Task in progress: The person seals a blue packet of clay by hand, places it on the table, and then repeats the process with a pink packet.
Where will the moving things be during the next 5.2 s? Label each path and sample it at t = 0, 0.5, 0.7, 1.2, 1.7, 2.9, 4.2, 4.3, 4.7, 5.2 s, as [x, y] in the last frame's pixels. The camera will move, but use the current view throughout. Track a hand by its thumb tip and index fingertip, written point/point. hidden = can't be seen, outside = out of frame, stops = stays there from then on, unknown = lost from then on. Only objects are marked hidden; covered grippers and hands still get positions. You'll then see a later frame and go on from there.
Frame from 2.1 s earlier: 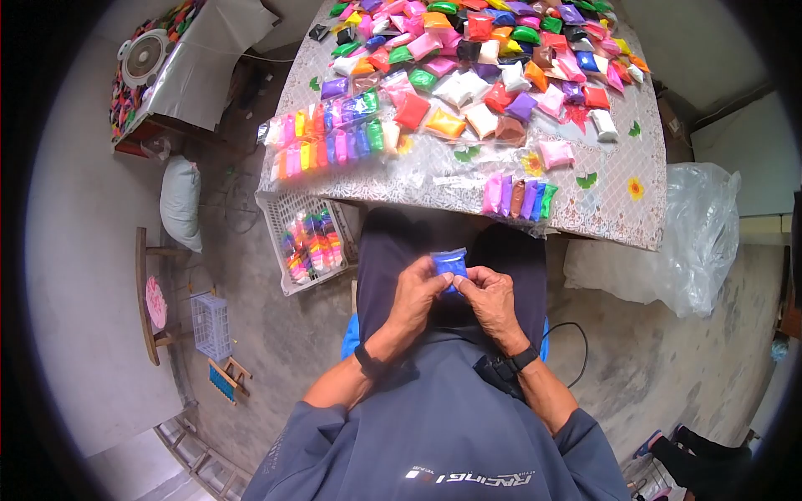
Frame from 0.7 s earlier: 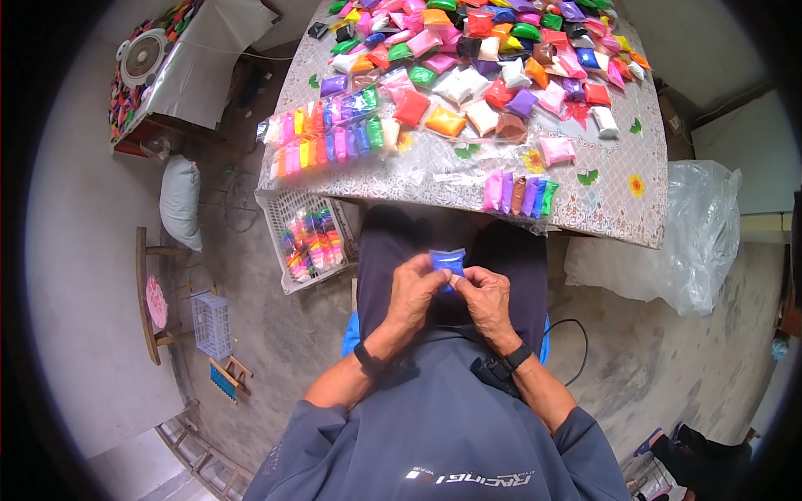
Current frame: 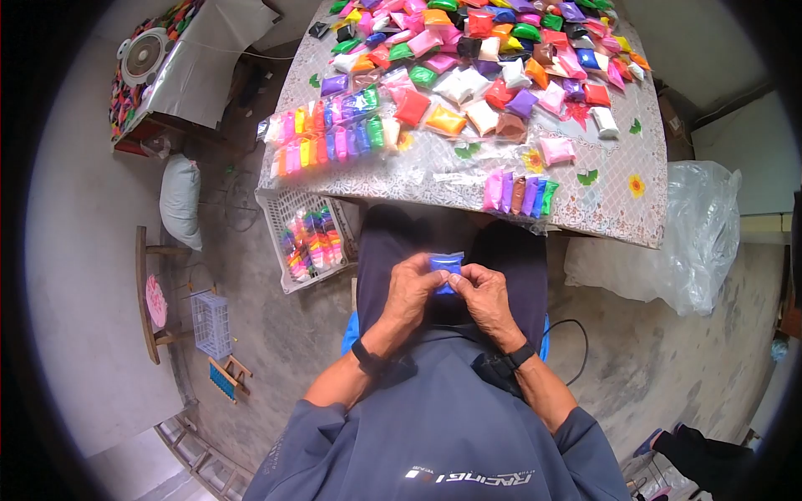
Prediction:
left hand: [447, 271]/[448, 258] [446, 271]/[447, 260] [449, 268]/[450, 260] [446, 264]/[448, 261] [443, 265]/[446, 262] [454, 260]/[454, 261] stops
right hand: [451, 272]/[450, 276] [452, 270]/[452, 274] [454, 267]/[453, 271] [452, 270]/[453, 275] [450, 274]/[450, 276] [461, 269]/[469, 285] [458, 269]/[455, 277] [456, 269]/[453, 277] stops

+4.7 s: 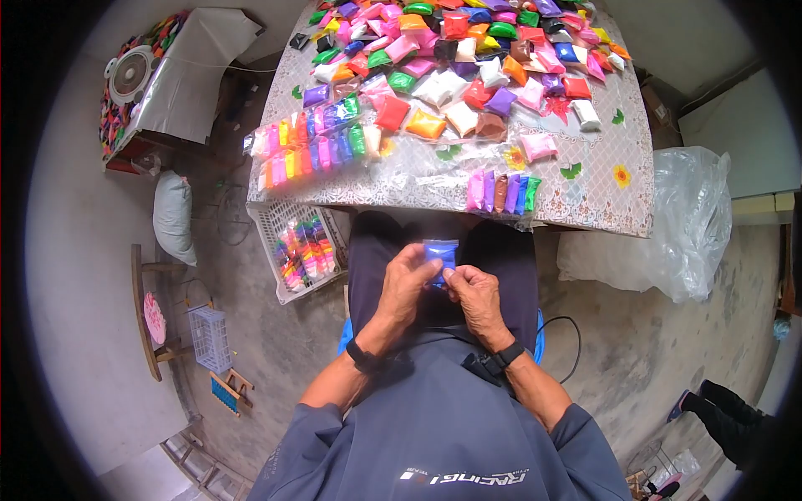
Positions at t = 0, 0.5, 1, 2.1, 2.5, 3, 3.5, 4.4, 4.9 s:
blue clay packet: [440, 259] [434, 264] [435, 259] [438, 280] [438, 282] [445, 287] [443, 272] [445, 289] [441, 283]
left hand: [436, 260]/[435, 251] [438, 257]/[440, 250] [436, 255]/[441, 252] [439, 288]/[437, 267] [438, 291]/[434, 273] [440, 292]/[440, 278] [437, 276]/[436, 266] [422, 258]/[450, 275] [445, 289]/[442, 274]
right hand: [446, 269]/[444, 281] [441, 273]/[440, 284] [444, 270]/[443, 283] [456, 277]/[450, 262] [461, 272]/[458, 266] [464, 266]/[461, 268] [486, 247]/[479, 258] [464, 287]/[463, 275] [459, 277]/[459, 277]

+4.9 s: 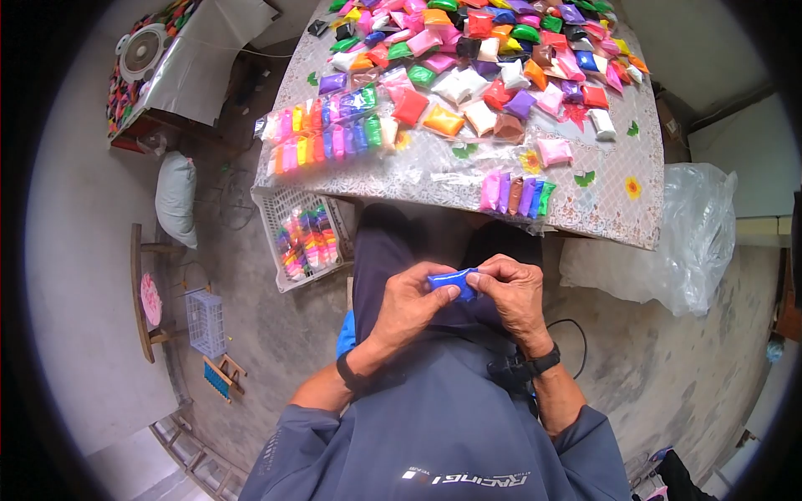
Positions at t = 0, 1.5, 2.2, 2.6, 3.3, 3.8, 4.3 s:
left hand: [457, 288]/[454, 272] [455, 277]/[450, 272] [453, 275]/[453, 274] [451, 273]/[450, 273] [450, 283]/[449, 276] [457, 281]/[454, 271] [451, 278]/[449, 274]
right hand: [472, 277]/[471, 276] [472, 266]/[469, 266] [464, 266]/[461, 265] stops

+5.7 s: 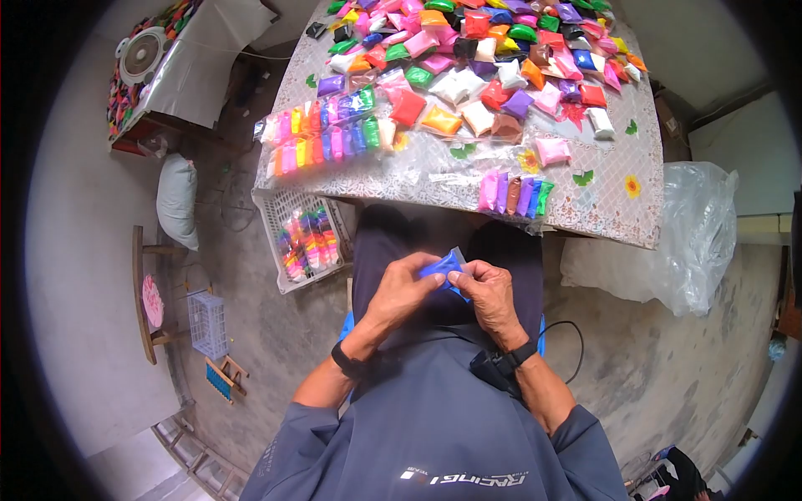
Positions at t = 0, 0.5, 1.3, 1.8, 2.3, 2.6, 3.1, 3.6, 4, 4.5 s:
blue clay packet: [445, 268] [443, 270] [445, 267] [452, 269] [450, 269] [451, 267] [456, 277] stops
left hand: [441, 274]/[442, 264] [441, 277]/[440, 266] [443, 277]/[442, 265] [448, 276]/[440, 250] [453, 285]/[441, 257] [452, 279]/[443, 255] [442, 271]/[459, 266] [456, 289]/[461, 285] [453, 285]/[452, 279] [454, 287]/[449, 274]
right hand: [454, 273]/[451, 273] [456, 277]/[451, 268] [455, 273]/[449, 260] [459, 269]/[456, 271] [457, 262]/[457, 268] [459, 266]/[461, 261] [470, 271]/[474, 241] [461, 285]/[458, 265] [461, 278]/[459, 265] [467, 273]/[465, 260]

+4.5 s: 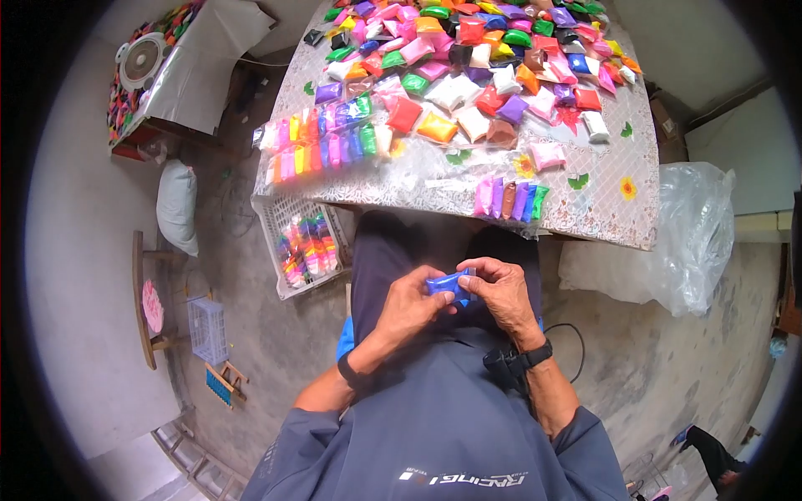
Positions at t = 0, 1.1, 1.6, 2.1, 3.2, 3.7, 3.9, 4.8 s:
blue clay packet: [449, 284] [471, 264] [498, 206] [476, 153] [468, 191] [467, 189] [467, 190] [469, 195]
left hand: [451, 291]/[445, 278] [461, 269]/[462, 249] [444, 203]/[439, 175] [432, 185]/[436, 162] [429, 189]/[435, 179] [425, 187]/[424, 169] [428, 217]/[427, 204] [467, 239]/[469, 219]
right hand: [463, 277]/[461, 264] [490, 255]/[486, 238] [520, 195]/[518, 182] [494, 141]/[492, 130] [488, 174]/[480, 167] [486, 175]/[472, 161] [486, 174]/[468, 157] [481, 182]/[468, 167]

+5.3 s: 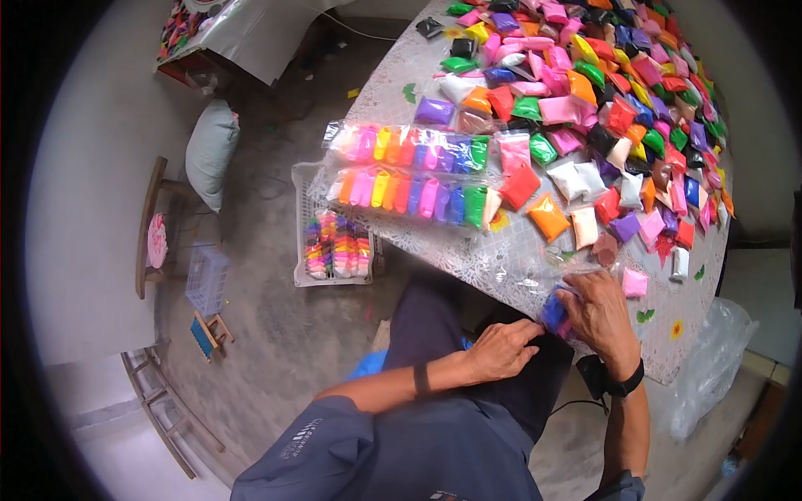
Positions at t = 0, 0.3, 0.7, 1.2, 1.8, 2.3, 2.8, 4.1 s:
coral pink clay packet: [704, 217] [704, 217] [704, 217] [704, 217] [704, 217] [704, 217] [704, 217] [710, 237]
left hand: [534, 346]/[540, 331] [536, 345]/[540, 329] [535, 345]/[539, 329] [530, 348]/[535, 330] [494, 331]/[496, 319] [472, 321]/[471, 313] [470, 317]/[468, 307] [468, 315]/[465, 305]
right hand: [563, 293]/[569, 281] [561, 291]/[567, 281] [561, 292]/[567, 279] [562, 293]/[572, 283] [626, 323]/[631, 307] [661, 314]/[665, 308] [662, 299]/[663, 296] [712, 251]/[716, 231]

